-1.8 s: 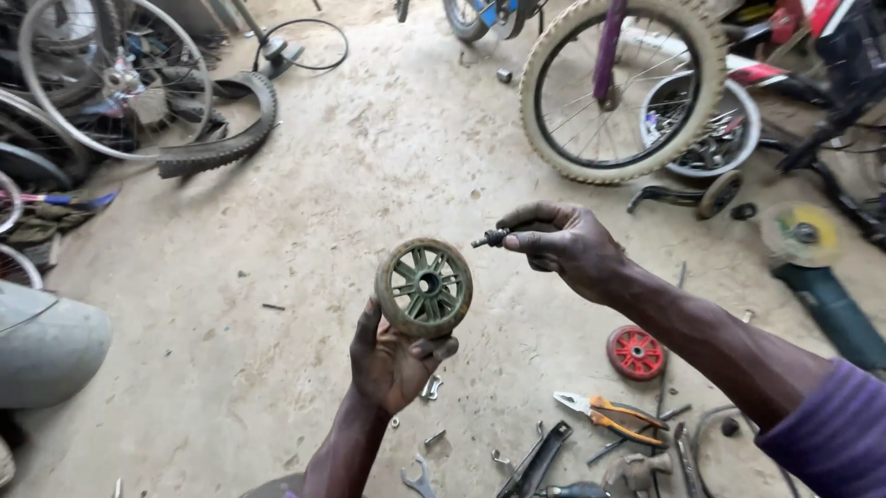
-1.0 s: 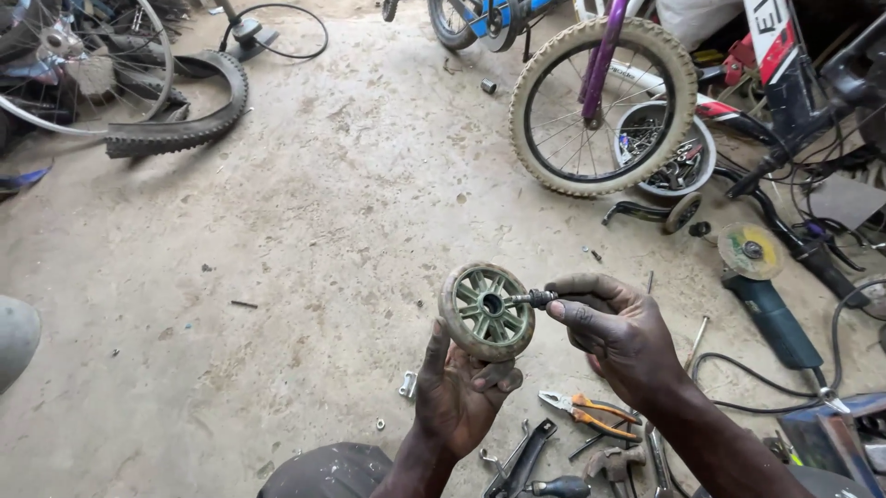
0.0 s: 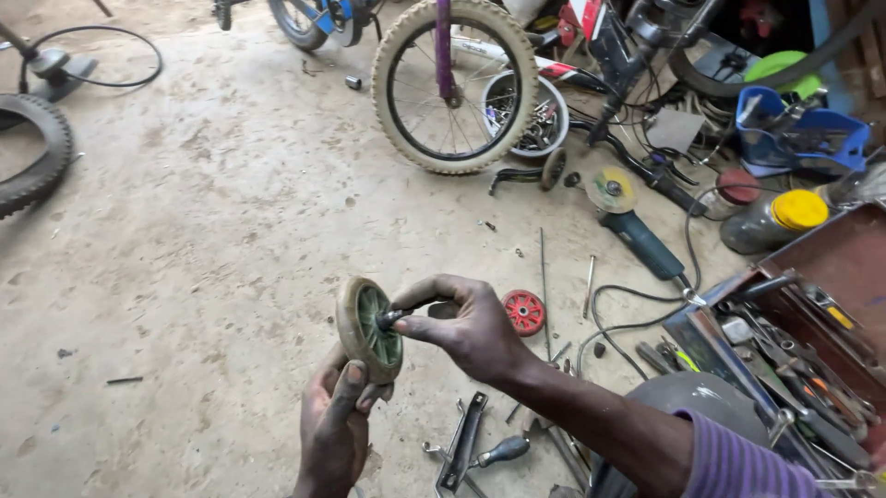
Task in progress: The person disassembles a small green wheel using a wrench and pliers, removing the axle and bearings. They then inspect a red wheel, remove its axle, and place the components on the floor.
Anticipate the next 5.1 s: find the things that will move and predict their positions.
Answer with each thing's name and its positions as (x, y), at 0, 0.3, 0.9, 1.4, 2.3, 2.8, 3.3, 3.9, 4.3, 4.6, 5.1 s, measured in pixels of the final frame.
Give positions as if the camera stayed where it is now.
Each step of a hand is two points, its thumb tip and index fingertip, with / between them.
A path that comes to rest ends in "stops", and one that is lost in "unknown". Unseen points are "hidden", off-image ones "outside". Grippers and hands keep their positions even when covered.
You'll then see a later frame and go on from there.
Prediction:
small green spoked wheel: (370, 329) (396, 311) (392, 305) (399, 300) (398, 299) (400, 299) (389, 302) (389, 303) (419, 296) (444, 301) (446, 345)
short metal axle bolt: (390, 320) (411, 301) (419, 297) (419, 296) (419, 297) (419, 296) (414, 296) (402, 299) (431, 288) hidden hidden
left hand: (353, 368)/(377, 336) (400, 359)/(388, 308) (439, 342)/(411, 297) (437, 341)/(410, 297) (438, 339)/(412, 296) (440, 338)/(411, 294) (334, 313)/(415, 293) (361, 314)/(408, 292) (401, 314)/(414, 295) (403, 332)/(410, 298) (384, 315)/(398, 296)
right hand: (402, 328)/(397, 306) (421, 314)/(413, 296) (441, 306)/(437, 281) (440, 299)/(436, 280) (436, 302)/(432, 283) (438, 299)/(433, 278) (443, 283)/(435, 275) (443, 262)/(443, 303) (445, 280)/(456, 292) (459, 294)/(467, 301) (454, 346)/(458, 350)

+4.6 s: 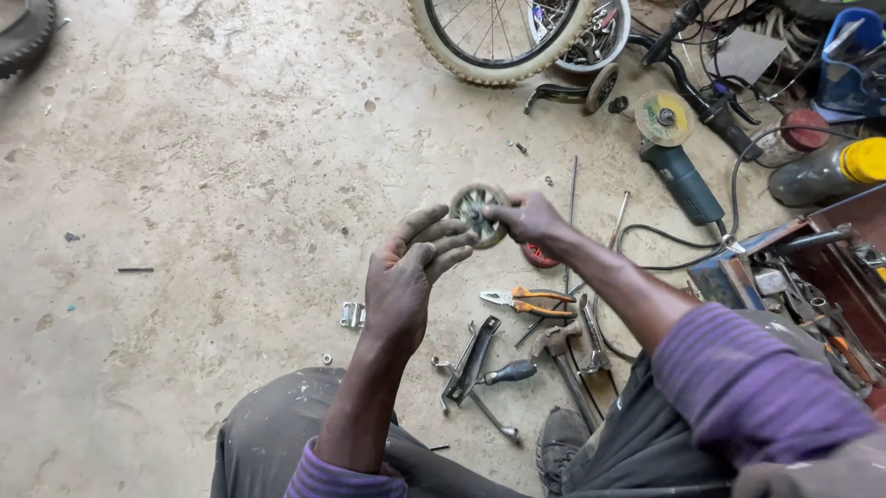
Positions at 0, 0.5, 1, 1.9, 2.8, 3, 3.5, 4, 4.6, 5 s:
small green spoked wheel: (479, 216) (465, 268) (468, 276) stops
small red spoked wheel: (540, 253) (540, 253) (543, 229) (471, 210) hidden hidden hidden hidden hidden hidden
left hand: (430, 247)/(440, 210) (412, 225)/(428, 206) (431, 219)/(447, 203) (433, 243)/(445, 224) (451, 227)/(431, 210) (458, 227)/(439, 212) (461, 235)/(441, 220) (463, 238)/(445, 221) (464, 233)/(448, 215) (464, 230)/(450, 215)
right hand: (486, 216)/(493, 225) (470, 272)/(473, 277) (556, 236)/(570, 234) (506, 210)/(514, 192) (459, 222)/(478, 198) (461, 224)/(480, 200) (469, 232)/(480, 208) stops

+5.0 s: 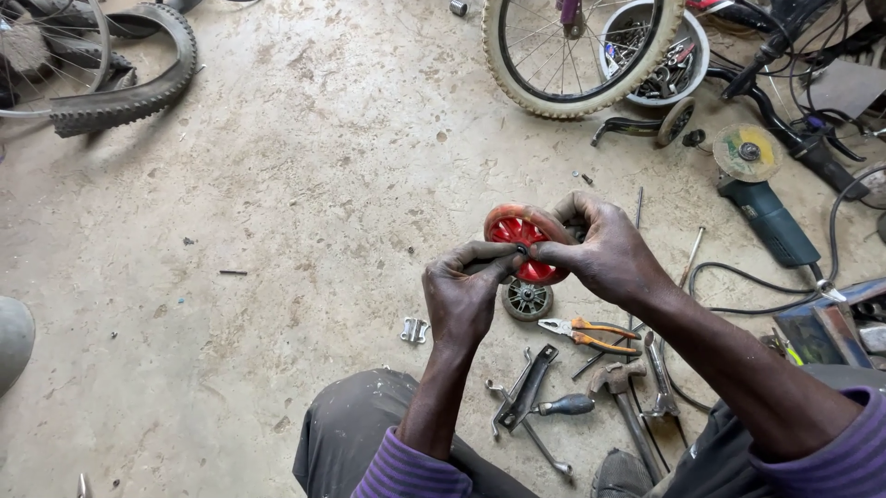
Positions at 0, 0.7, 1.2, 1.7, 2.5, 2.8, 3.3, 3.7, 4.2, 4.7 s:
small red spoked wheel: (529, 243) (523, 234) (512, 244) (507, 245) (522, 224) (524, 227) (538, 221) (534, 237) (544, 219) (556, 203)
small black bushing: (521, 249) (523, 255) hidden hidden hidden hidden (538, 231) (534, 245) (545, 230) (554, 214)
left hand: (528, 253)/(515, 238) (514, 245)/(502, 240) (500, 240)/(492, 234) (497, 254)/(485, 238) (511, 241)/(507, 243) (511, 243)/(507, 246) (476, 242)/(479, 257) (502, 239)/(494, 222) (595, 336)/(581, 327) (513, 268)/(532, 290)
right hand: (537, 258)/(546, 238) (529, 250)/(536, 230) (524, 262)/(538, 268) (522, 266)/(540, 269) (526, 246)/(556, 226) (514, 249)/(554, 215) (544, 230)/(572, 195) (538, 246)/(560, 196) (559, 240)/(584, 176) (556, 217)/(592, 157)

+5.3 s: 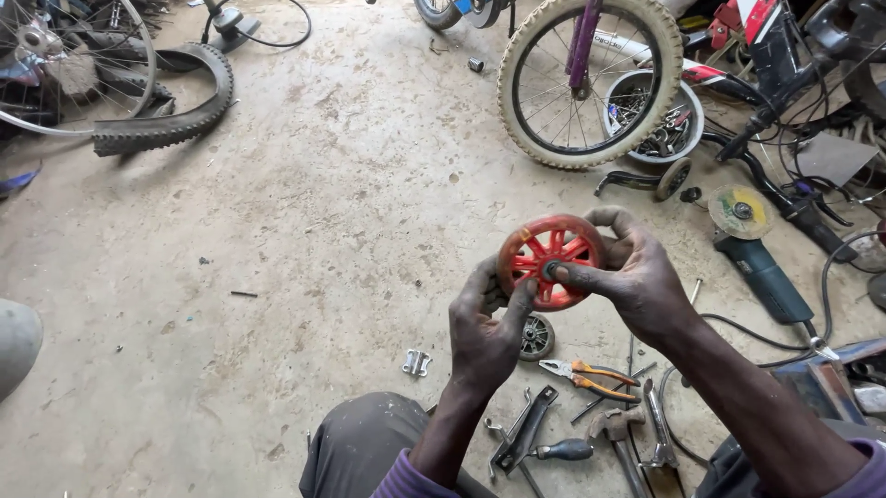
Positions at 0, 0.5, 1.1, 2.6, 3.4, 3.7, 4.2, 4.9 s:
small red spoked wheel: (551, 263) (540, 271) (547, 274) (536, 278) (533, 273) (534, 276) (535, 272) (518, 281)
small black bushing: (552, 271) hidden hidden hidden (537, 275) (540, 281) (539, 275) (523, 283)
left hand: (537, 279)/(523, 258) (522, 279)/(483, 242) (550, 284)/(544, 274) (519, 272)/(515, 300) (523, 276)/(515, 259) (535, 278)/(523, 295) (529, 274)/(524, 261) (510, 279)/(505, 275)
right hand: (558, 274)/(580, 224) (561, 261)/(558, 248) (554, 266)/(560, 261) (544, 262)/(552, 272) (548, 269)/(550, 265) (550, 275)/(556, 280) (550, 271)/(552, 268) (523, 297)/(523, 281)

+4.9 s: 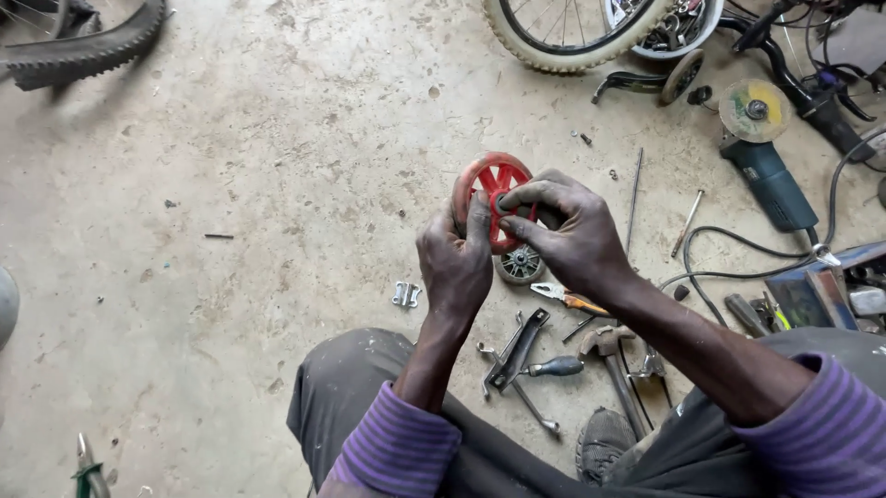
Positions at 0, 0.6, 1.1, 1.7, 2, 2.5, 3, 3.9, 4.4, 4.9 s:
small red spoked wheel: (496, 202) (479, 207) (434, 227) (533, 228) (640, 260) (633, 251) (582, 226) (565, 232) (571, 233) (574, 232)
black L-shaped hex key: hidden (473, 420) (473, 420) (473, 420) (473, 420) (467, 422) (671, 213) (571, 227) (578, 231) (589, 232)
left hand: (486, 200)/(482, 195) (459, 200)/(459, 234) (411, 220)/(420, 252) (508, 212)/(512, 243) (621, 239)/(621, 265) (614, 224)/(607, 252) (546, 201)/(553, 232) (556, 206)/(549, 239) (554, 209)/(557, 239) (557, 198)/(548, 241)
right hand: (501, 221)/(501, 201) (504, 201)/(503, 186) (503, 222)/(501, 225) (637, 316)/(633, 317) (583, 373)/(578, 373) (483, 421)/(480, 416) (685, 234)/(674, 228) (596, 267)/(590, 231) (598, 252)/(599, 236) (612, 239)/(609, 232)

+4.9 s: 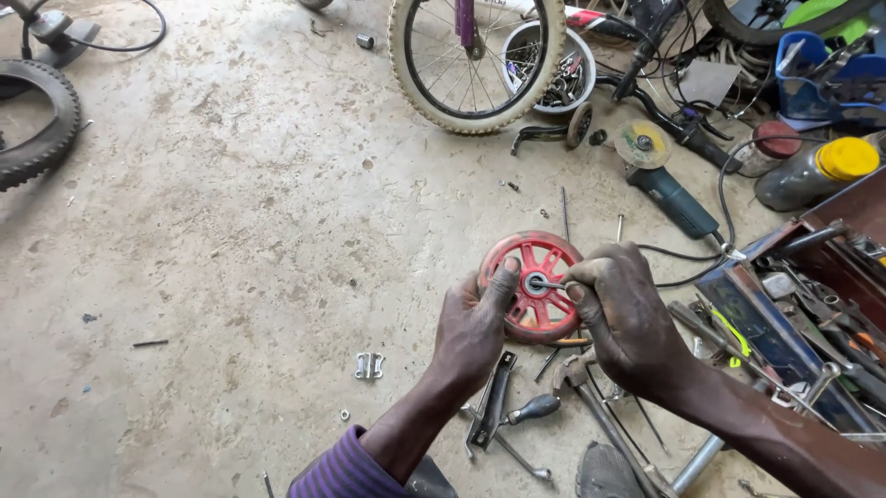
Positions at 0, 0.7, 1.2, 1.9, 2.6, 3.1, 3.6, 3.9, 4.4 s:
small red spoked wheel: (534, 286) (530, 278) (534, 284) (536, 287) (537, 292) (551, 313) (557, 315) (557, 315) (531, 287)
black L-shaped hex key: (552, 285) (551, 281) (557, 287) (559, 290) (557, 295) (571, 305) (583, 306) (585, 304) (598, 270)
left hand: (513, 259)/(513, 299) (537, 260)/(538, 227) (523, 264)/(531, 238) (521, 263)/(529, 270) (532, 273)/(528, 287) (544, 290)/(539, 304) (553, 297)/(542, 307) (551, 299)/(549, 291) (503, 266)/(520, 281)
right hand: (571, 287)/(565, 281) (546, 242)/(551, 263) (550, 251)/(551, 281) (553, 261)/(555, 252) (560, 265)/(543, 235) (549, 263)/(578, 281) (558, 265)/(571, 280) (558, 265)/(564, 280) (580, 232)/(583, 248)

